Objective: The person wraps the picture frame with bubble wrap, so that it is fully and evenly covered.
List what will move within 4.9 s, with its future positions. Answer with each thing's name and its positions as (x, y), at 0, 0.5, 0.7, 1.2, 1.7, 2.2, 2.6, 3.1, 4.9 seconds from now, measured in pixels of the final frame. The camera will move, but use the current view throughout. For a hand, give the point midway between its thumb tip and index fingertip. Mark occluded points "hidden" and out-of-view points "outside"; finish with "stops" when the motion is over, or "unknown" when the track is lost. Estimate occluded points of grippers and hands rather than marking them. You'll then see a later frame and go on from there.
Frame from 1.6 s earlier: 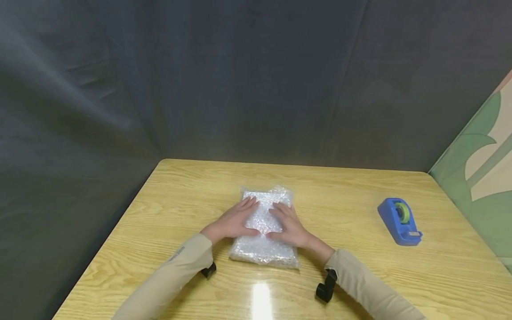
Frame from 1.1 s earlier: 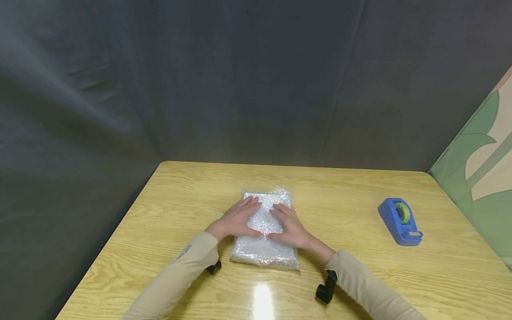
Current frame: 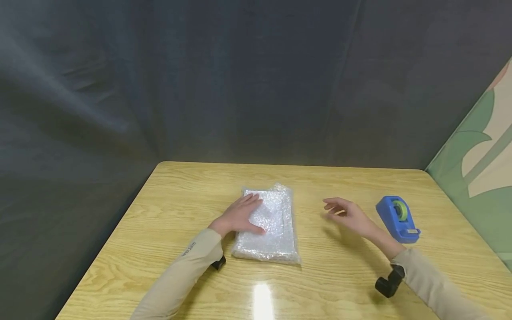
bubble-wrapped picture frame: (267, 225) (267, 224) (267, 224) (267, 223) (271, 217) (271, 214) (272, 213) hidden (271, 213)
right hand: (330, 208) (388, 210) (407, 215) (417, 229) stops

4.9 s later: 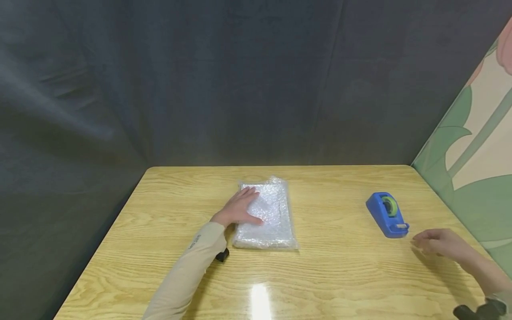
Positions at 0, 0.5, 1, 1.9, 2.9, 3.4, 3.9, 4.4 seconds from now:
piece of clear tape: hidden (404, 230) (404, 230) (404, 233) (370, 218) (321, 203) (284, 200) (274, 204)

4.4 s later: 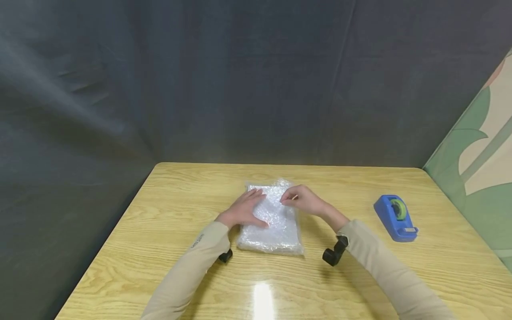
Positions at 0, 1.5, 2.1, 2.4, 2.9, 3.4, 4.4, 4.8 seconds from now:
piece of clear tape: (280, 203) (271, 210) (273, 212) (276, 211) stops
right hand: (288, 203) (278, 211) (280, 211) (281, 211) (284, 211) (287, 210) (285, 216) (284, 215)

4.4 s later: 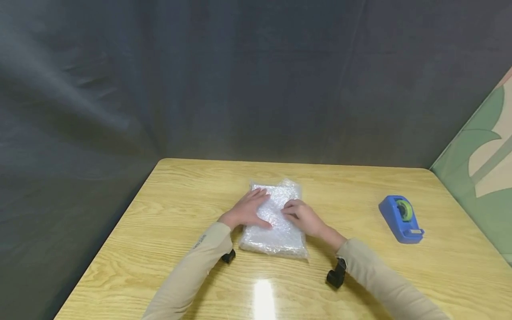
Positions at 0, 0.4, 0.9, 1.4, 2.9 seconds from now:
right hand: (289, 215) (287, 214) (281, 212) (291, 217) (296, 223)

